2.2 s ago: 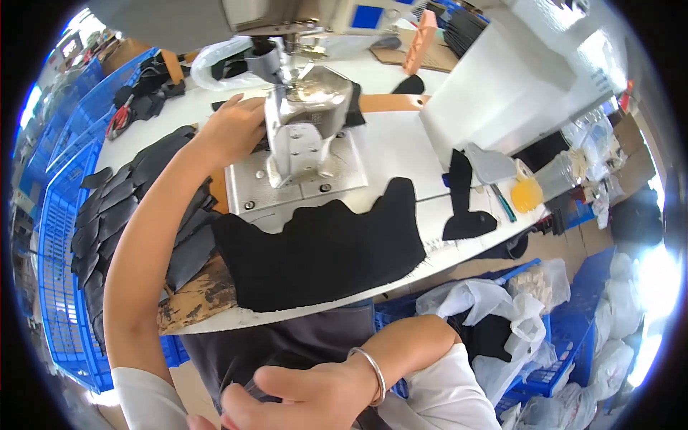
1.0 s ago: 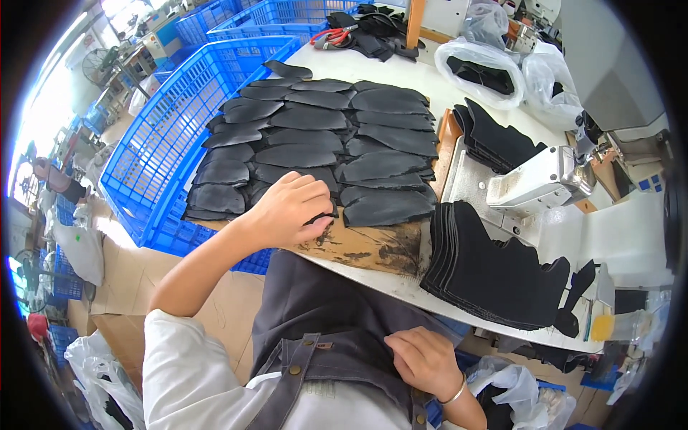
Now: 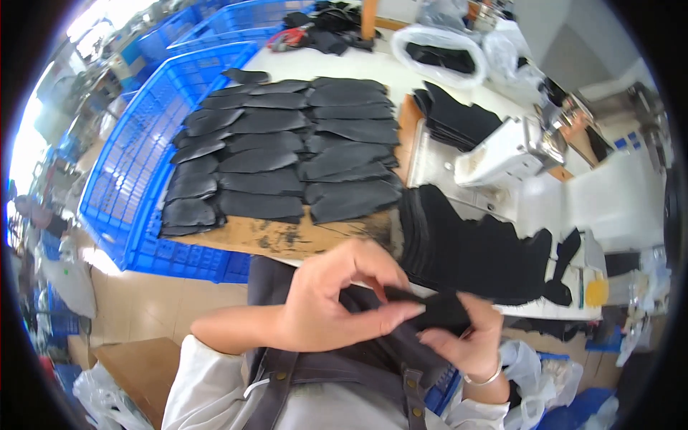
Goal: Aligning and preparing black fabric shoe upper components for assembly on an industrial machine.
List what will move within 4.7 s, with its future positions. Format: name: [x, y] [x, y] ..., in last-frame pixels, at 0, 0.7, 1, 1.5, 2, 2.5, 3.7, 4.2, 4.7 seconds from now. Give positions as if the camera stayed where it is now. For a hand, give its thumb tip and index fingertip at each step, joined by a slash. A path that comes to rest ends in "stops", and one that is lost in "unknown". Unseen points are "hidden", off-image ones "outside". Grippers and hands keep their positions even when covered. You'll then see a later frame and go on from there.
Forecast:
small black oval reinforcement piece: [432, 310] [500, 272] [500, 274] [498, 274] [492, 272] [490, 275] [499, 277] [479, 274] [479, 274]
left hand: [402, 315]/[393, 286] [467, 272]/[456, 262] [473, 285]/[453, 262] [472, 285]/[454, 260] [467, 276]/[452, 253] [462, 278]/[449, 258] [454, 306]/[490, 296] [431, 304]/[453, 251] [476, 294]/[483, 236]
right hand: [418, 337]/[434, 308] [504, 293]/[516, 283] [498, 296]/[514, 284] [500, 295]/[514, 282] [492, 298]/[514, 277] [492, 299]/[511, 275] [517, 290]/[530, 289] [498, 306]/[514, 258] [516, 288]/[519, 257]

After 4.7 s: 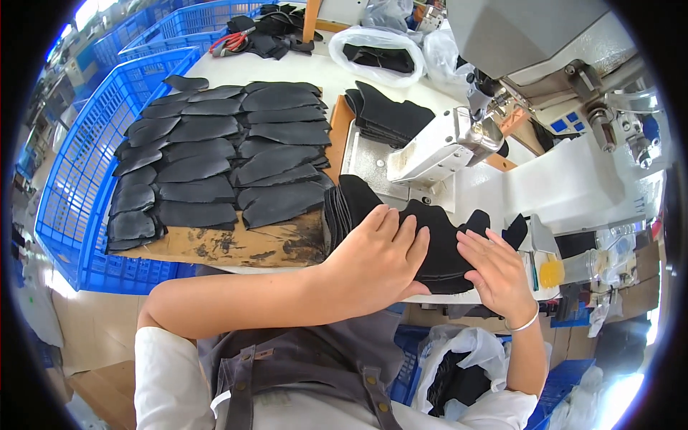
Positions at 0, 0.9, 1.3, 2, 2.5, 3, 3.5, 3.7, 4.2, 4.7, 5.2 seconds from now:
small black oval reinforcement piece: [441, 263] [423, 236] hidden hidden hidden hidden hidden hidden hidden hidden hidden
small black oval reinforcement piece: [279, 100] [279, 100] [279, 100] [281, 99] [359, 150] [429, 243] [425, 267] [422, 269] [420, 271] [419, 273] [423, 276]
large black scalloped shoe upper panel: [432, 242] [417, 215] [402, 69] [402, 116] stops
left hand: [419, 286]/[420, 228] [359, 233]/[396, 191] [379, 82]/[394, 64] [260, 95]/[246, 103] [405, 102]/[387, 108] [427, 260]/[393, 237] [416, 267]/[384, 241] [416, 266]/[381, 245] [416, 267]/[378, 242] [412, 267]/[381, 243] [394, 257]/[375, 241]
right hand: [461, 277]/[460, 247] [444, 273]/[453, 234] [427, 283]/[431, 247] [435, 276]/[434, 245] [442, 262]/[468, 216] [462, 259]/[470, 244] [451, 274]/[465, 254] [448, 279]/[456, 248] [446, 277]/[455, 251] [439, 285]/[455, 237] [429, 285]/[455, 224]

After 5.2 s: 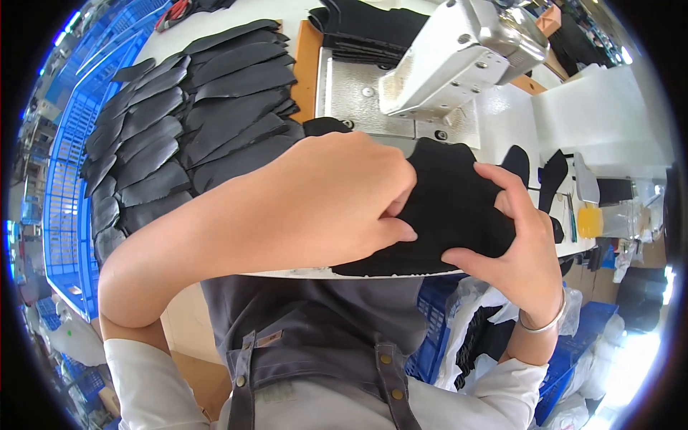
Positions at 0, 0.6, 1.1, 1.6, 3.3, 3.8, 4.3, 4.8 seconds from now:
small black oval reinforcement piece: [443, 228] [433, 230] [411, 223] [411, 223] [411, 223] hidden hidden hidden
small black oval reinforcement piece: [230, 33] [230, 33] [230, 33] [230, 33] [234, 36] outside [452, 180] [446, 235]
left hand: [397, 229]/[365, 211] [372, 253]/[404, 201] [387, 289]/[449, 244] [391, 279]/[453, 238] [198, 44]/[184, 64] outside [481, 209]/[444, 176] [423, 262]/[367, 231]
right hand: [450, 258]/[481, 171] [447, 254]/[476, 173] [491, 227]/[492, 199] [490, 228]/[494, 203] [441, 244]/[431, 197] [457, 249]/[454, 210] [480, 207]/[491, 206] [477, 253]/[511, 250]

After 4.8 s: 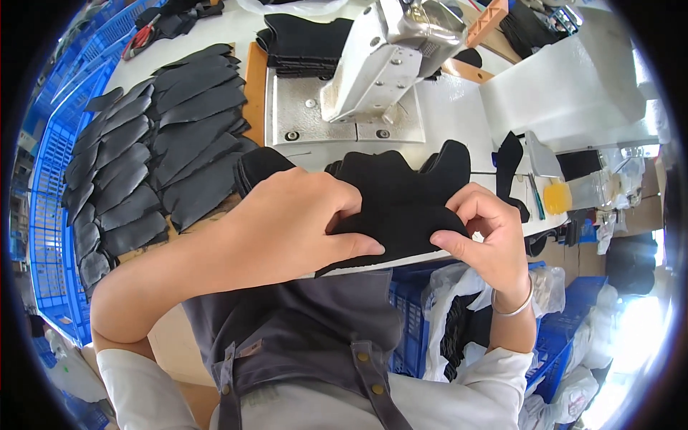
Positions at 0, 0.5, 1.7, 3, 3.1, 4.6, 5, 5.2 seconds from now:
left hand: [374, 253]/[317, 230] [369, 248]/[313, 230] [340, 245]/[303, 233] [366, 270]/[393, 221] [366, 268]/[397, 223] [359, 262]/[402, 225] [361, 275]/[368, 208] [342, 281]/[318, 207]
right hand: [431, 240]/[466, 234] [425, 246]/[462, 238] [400, 256]/[430, 184] [434, 219]/[441, 200] [434, 219]/[441, 199] [433, 216]/[439, 201] [415, 252]/[416, 193] [424, 245]/[422, 199]

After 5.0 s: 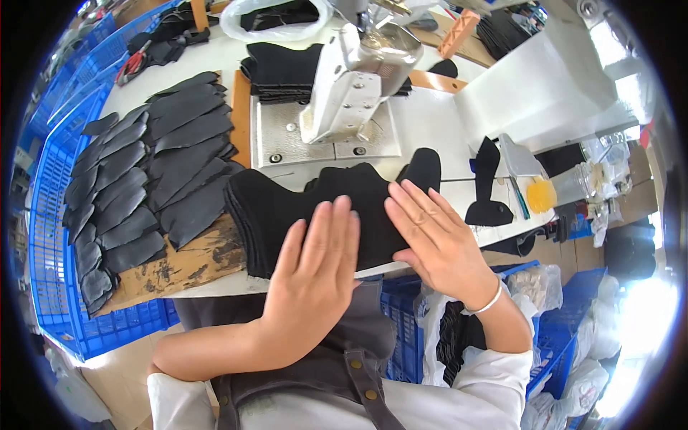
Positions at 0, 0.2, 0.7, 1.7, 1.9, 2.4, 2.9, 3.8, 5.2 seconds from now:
small black oval reinforcement piece: [365, 234] [365, 234] [332, 214] hidden hidden hidden hidden hidden hidden
small black oval reinforcement piece: [193, 129] [193, 129] [193, 129] [193, 129] [186, 114] [185, 113] [235, 95] [372, 236] [375, 234]
large black scalloped shoe upper panel: [342, 210] [342, 210] [318, 190] [291, 62] stops
left hand: [346, 284]/[346, 219] [327, 290]/[299, 222] [263, 234]/[271, 171] [168, 125]/[158, 127] [172, 128]/[162, 133] [169, 128]/[158, 134] [261, 68]/[261, 76] [356, 257]/[300, 241] [356, 261]/[309, 249]
right hand: [396, 259]/[390, 203] [404, 252]/[397, 208] [406, 226]/[392, 184] [384, 242]/[360, 208] [384, 241]/[360, 209] [383, 240]/[359, 207] [386, 244]/[388, 183] [394, 248]/[394, 202] [383, 258]/[379, 194]

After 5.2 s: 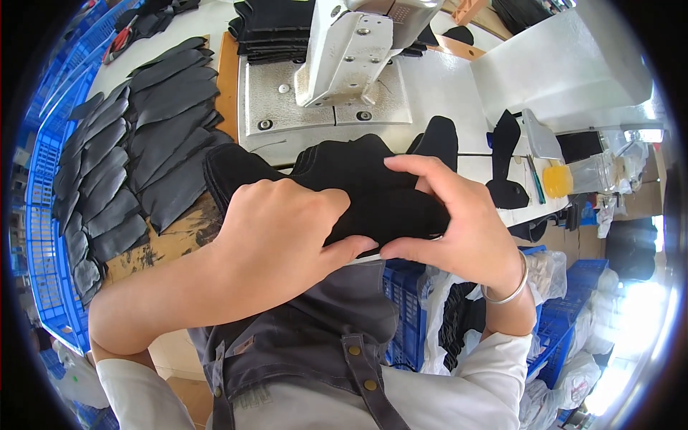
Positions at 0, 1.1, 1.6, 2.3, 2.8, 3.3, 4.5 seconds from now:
small black oval reinforcement piece: [385, 215] [386, 214] [382, 214] [382, 214] [401, 213] hidden hidden
large black scalloped shoe upper panel: [346, 181] [346, 181] [346, 181] [347, 183] [366, 178] [209, 20] [292, 4]
left hand: [362, 245]/[306, 230] [324, 270]/[331, 212] [348, 254]/[381, 212] [347, 255]/[386, 217] [382, 278]/[400, 203] [112, 97]/[125, 28] [161, 62]/[162, 56]
right hand: [392, 241]/[391, 166] [390, 244]/[391, 161] [418, 205]/[417, 172] [451, 199]/[456, 166] [446, 202]/[472, 189] [391, 223]/[410, 175] [383, 220]/[380, 199]

